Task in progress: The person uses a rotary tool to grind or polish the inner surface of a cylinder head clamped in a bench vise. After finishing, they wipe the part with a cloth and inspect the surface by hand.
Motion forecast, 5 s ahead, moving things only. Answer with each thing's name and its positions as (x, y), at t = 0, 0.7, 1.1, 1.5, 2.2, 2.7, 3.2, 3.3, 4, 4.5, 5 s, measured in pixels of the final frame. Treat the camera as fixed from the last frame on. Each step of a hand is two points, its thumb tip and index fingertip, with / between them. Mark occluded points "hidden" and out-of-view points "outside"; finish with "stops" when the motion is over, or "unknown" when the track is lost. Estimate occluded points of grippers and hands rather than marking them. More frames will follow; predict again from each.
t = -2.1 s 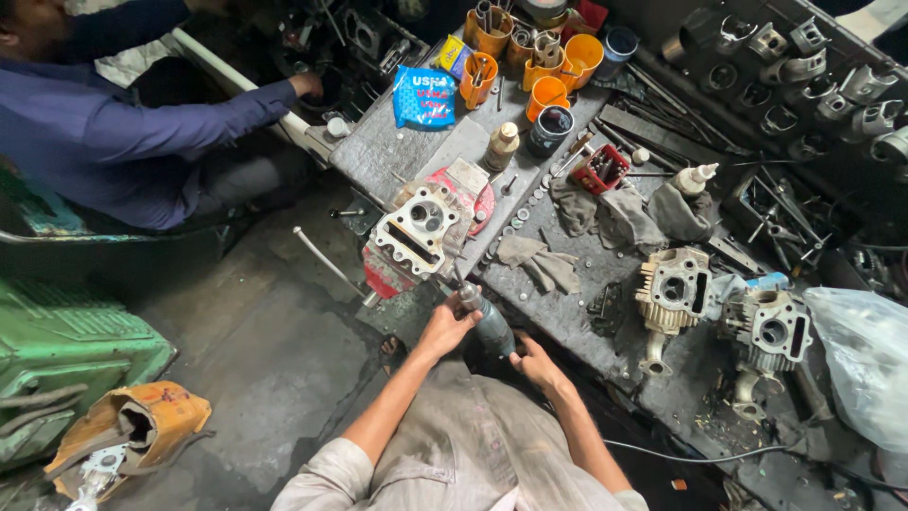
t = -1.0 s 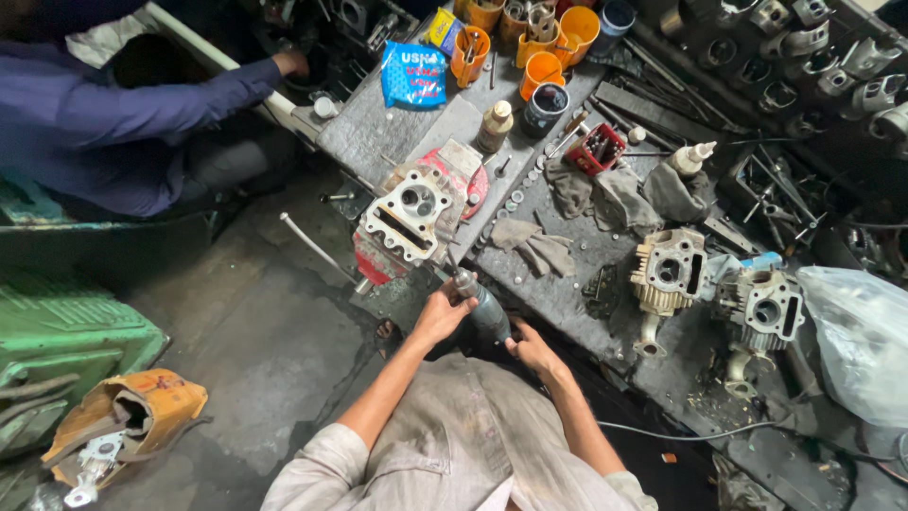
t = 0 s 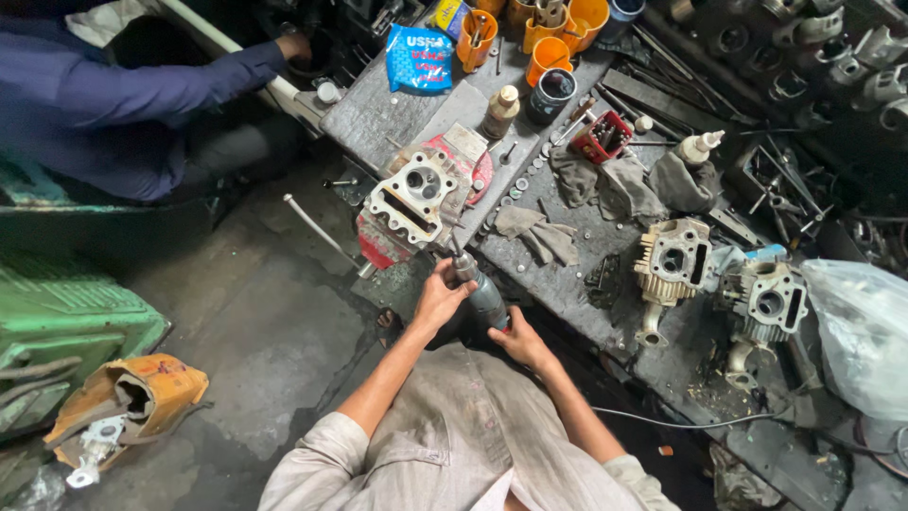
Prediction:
left hand: (476, 283)/(467, 262) (479, 272)/(476, 268) (479, 246)/(474, 254) (473, 234)/(475, 251) (478, 289)/(471, 272) stops

